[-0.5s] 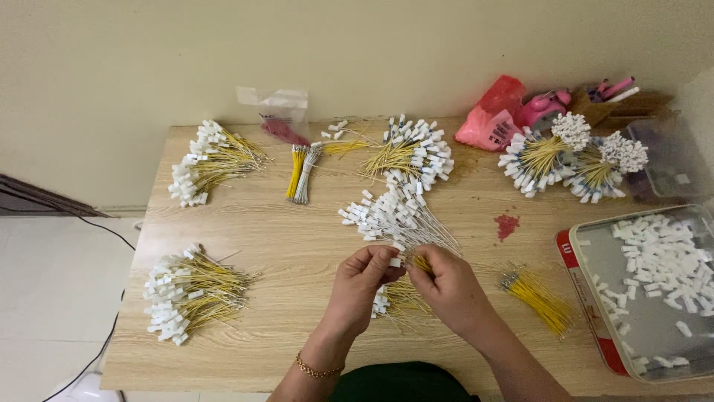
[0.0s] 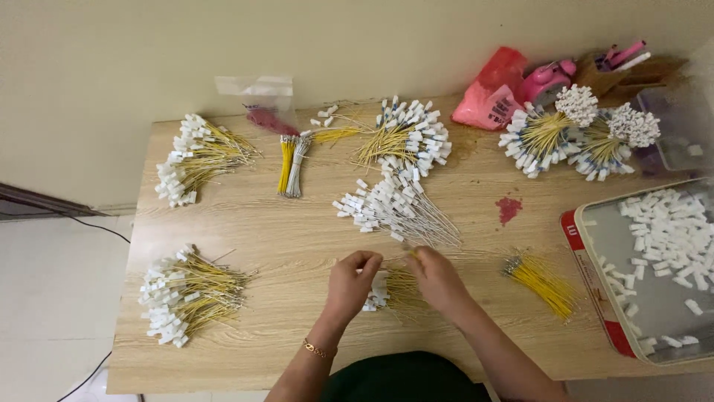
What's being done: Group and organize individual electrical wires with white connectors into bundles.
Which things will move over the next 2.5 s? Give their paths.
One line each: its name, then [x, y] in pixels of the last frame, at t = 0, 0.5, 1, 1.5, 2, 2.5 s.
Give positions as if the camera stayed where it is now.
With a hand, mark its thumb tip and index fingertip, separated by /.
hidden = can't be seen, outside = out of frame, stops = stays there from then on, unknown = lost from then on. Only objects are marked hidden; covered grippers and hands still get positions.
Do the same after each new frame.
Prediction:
small bunch of yellow wires: [413, 254] [442, 243] [442, 240] [427, 250] stops
wire with white connector: hidden hidden [408, 237] [398, 251] [390, 255] [389, 255]
left hand: [378, 257]/[380, 258] [395, 237]/[397, 230] [402, 242]/[404, 235] [393, 252]/[398, 254] [376, 244]/[393, 246] [375, 243]/[392, 248]
right hand: [407, 258]/[409, 267] [434, 249]/[433, 247] [430, 248]/[425, 252] [411, 261]/[415, 253] stops

